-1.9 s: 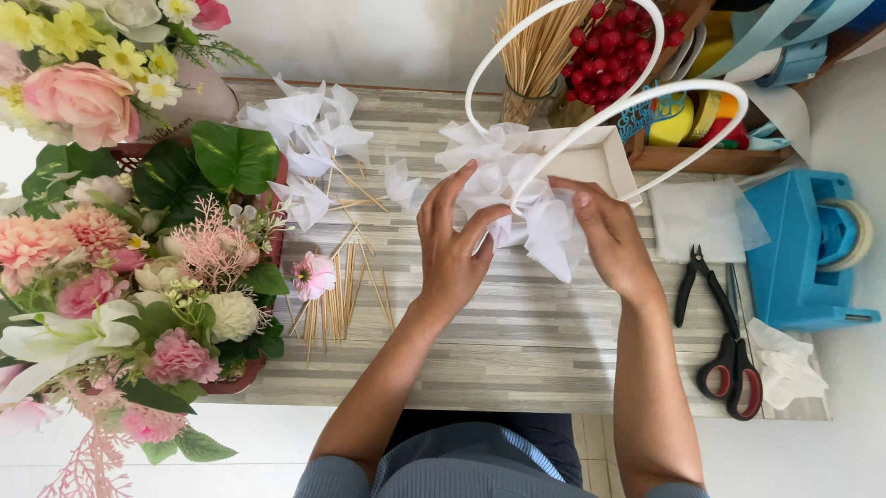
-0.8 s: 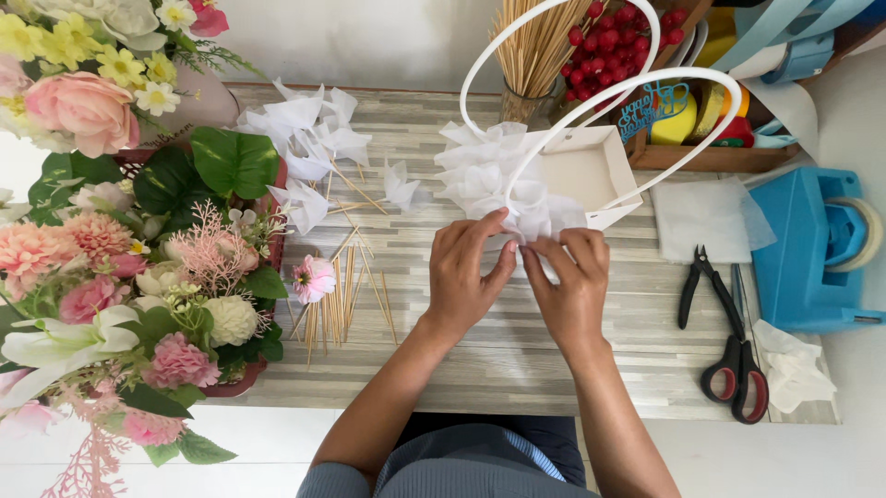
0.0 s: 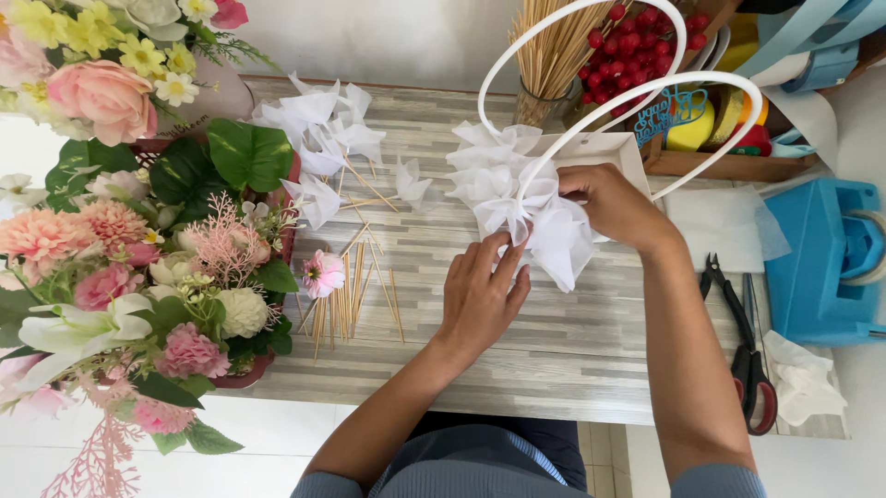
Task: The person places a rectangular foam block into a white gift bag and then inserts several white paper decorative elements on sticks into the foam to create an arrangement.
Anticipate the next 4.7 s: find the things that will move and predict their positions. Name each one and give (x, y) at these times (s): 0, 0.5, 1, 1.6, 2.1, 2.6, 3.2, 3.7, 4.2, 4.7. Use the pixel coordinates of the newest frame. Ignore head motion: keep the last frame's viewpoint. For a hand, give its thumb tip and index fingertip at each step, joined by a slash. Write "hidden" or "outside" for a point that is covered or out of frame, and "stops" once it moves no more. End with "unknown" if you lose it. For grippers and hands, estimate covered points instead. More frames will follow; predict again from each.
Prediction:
white paper flower on a stick: (554, 225) (554, 221) (554, 213) (679, 141) (578, 272) (530, 229) (513, 216) (513, 222) (508, 225) (498, 240)
left hand: (522, 267)/(526, 236) (514, 263)/(524, 223) (515, 257)/(517, 245) (513, 250)/(516, 231) (494, 240)/(509, 218) (486, 239)/(497, 224) (505, 251)/(520, 215) (500, 242)/(494, 203) (495, 244)/(500, 208) (489, 245)/(494, 210)
right hand: (545, 216)/(528, 195) (543, 223)/(534, 211) (552, 213)/(533, 211) (637, 175)/(621, 163) (554, 260)/(563, 239) (525, 226)/(538, 218) (521, 221)/(531, 212) (538, 217)/(541, 229) (535, 219)/(530, 229) (535, 231)/(522, 226)

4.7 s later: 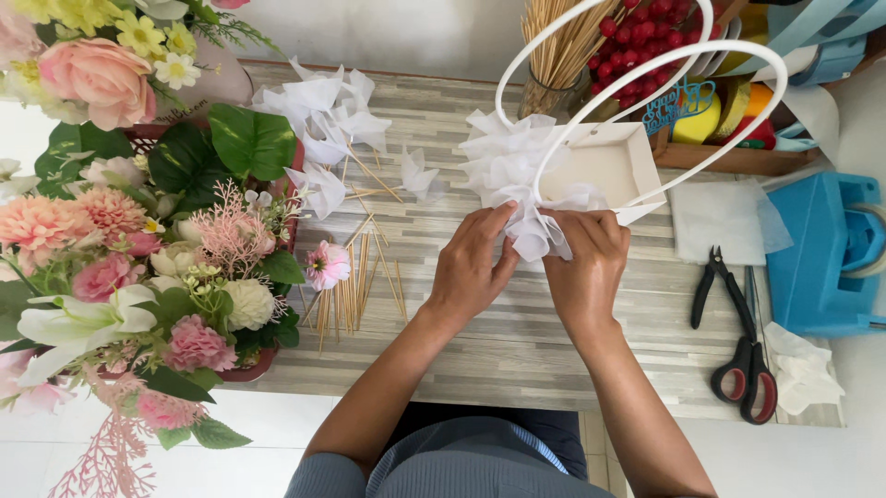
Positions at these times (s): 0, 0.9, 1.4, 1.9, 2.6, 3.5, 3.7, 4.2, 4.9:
white gift bag with loop handles: (588, 173) (591, 169) (591, 169) (591, 169) (591, 169) (581, 188) (575, 186) (570, 189) (572, 198)
white paper flower on a stick: (536, 230) (551, 224) (559, 216) (547, 215) (562, 219) (562, 219) (562, 219) (538, 198) (539, 193)
left hand: (506, 236)/(514, 200) (497, 239)/(505, 190) (532, 220)/(522, 213) (504, 229)/(505, 226) (515, 202)/(517, 195) (455, 202)/(454, 174) (492, 205)/(487, 176) (461, 176)/(468, 168) (427, 101)/(471, 81)
right hand: (552, 223)/(540, 217) (572, 243)/(584, 200) (586, 209)/(595, 203) (561, 224)/(585, 204) (695, 209)/(706, 196) (655, 204)/(660, 196) (603, 192)/(593, 182) (526, 153)/(539, 160) (522, 153)/(528, 162)

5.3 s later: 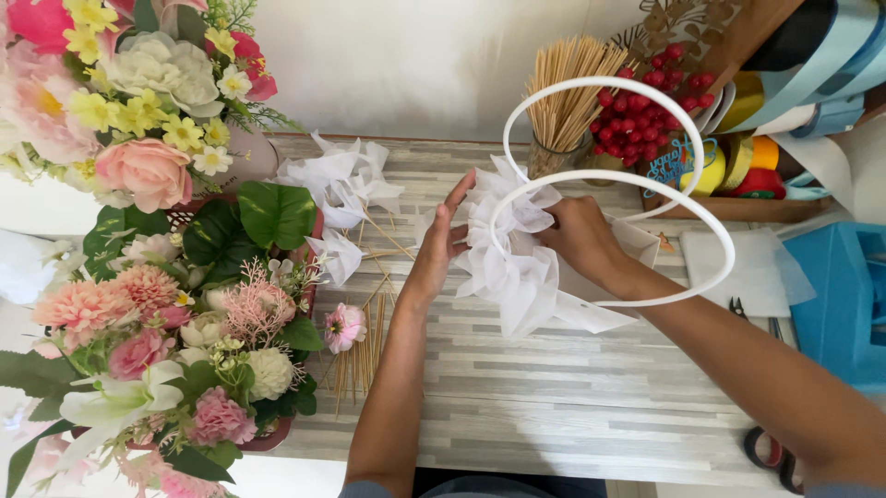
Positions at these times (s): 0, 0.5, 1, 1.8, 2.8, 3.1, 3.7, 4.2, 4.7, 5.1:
white paper flower on a stick: (521, 282) (529, 278) (527, 249) (541, 263) (532, 273) (531, 276) (524, 284) (523, 286) (527, 294) (527, 295)
left hand: (440, 205)/(471, 175) (444, 226)/(461, 190) (447, 212)/(475, 188) (468, 237)/(488, 192) (497, 254)/(490, 227) (498, 254)/(489, 230) (490, 255)/(481, 250) stops
right hand: (534, 229)/(536, 221) (505, 233)/(523, 233) (505, 227)/(488, 205) (513, 242)/(506, 227) (513, 232)/(522, 234) (517, 239)/(527, 233) (522, 268)/(513, 263) (525, 267)/(519, 262) (551, 283)/(535, 280) (556, 279)/(535, 274)

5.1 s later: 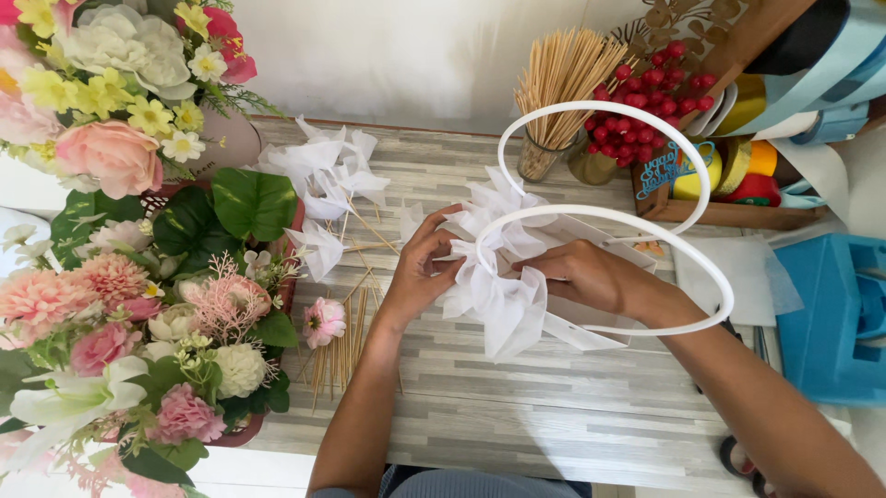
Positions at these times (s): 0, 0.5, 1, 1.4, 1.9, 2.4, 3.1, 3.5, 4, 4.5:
white gift bag with loop handles: (568, 277) (568, 278) (552, 282) (542, 277) stops
white paper flower on a stick: (505, 303) (480, 239) stops
white paper flower on a stick: (317, 249) (317, 249) (317, 249) (317, 249) (317, 249) (317, 249) (320, 251) (350, 231) (402, 276) (416, 296)
left hand: (465, 262)/(461, 253) (470, 319)/(420, 275) (473, 282)/(430, 241) (453, 265)/(431, 244) (371, 253)/(375, 246) (367, 243)/(370, 231) (365, 292)/(353, 270) (356, 286)/(341, 261) (410, 304)/(392, 284) (445, 318)/(421, 283)
right hand: (535, 289)/(513, 283) (654, 258)/(657, 254) (612, 309)/(612, 300) (605, 314)/(611, 305) (648, 305)/(645, 301) (408, 375)/(398, 375) (354, 252)/(352, 249) (365, 252)/(361, 252) (420, 304)/(413, 310) (602, 343)/(583, 348)

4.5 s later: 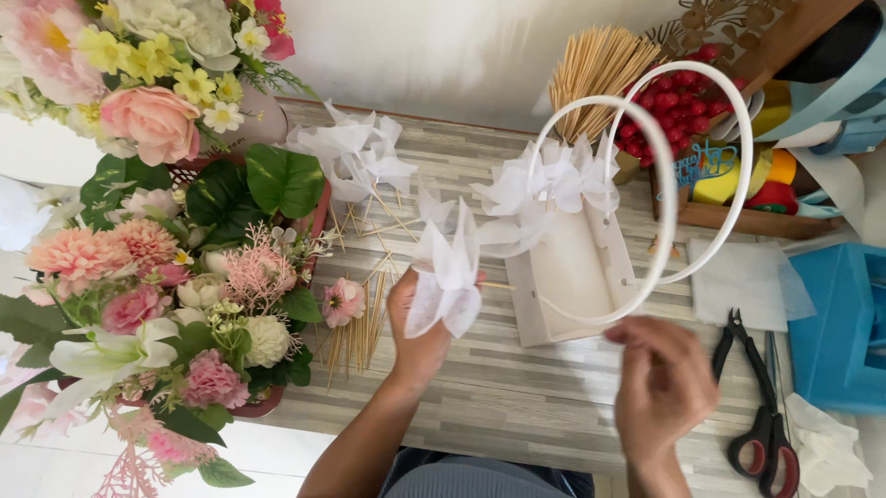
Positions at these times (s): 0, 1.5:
white paper flower on a stick: (446, 277) (552, 201)
left hand: (481, 295)/(460, 260) (515, 231)/(506, 213)
right hand: (640, 323)/(622, 326) (539, 240)/(544, 234)

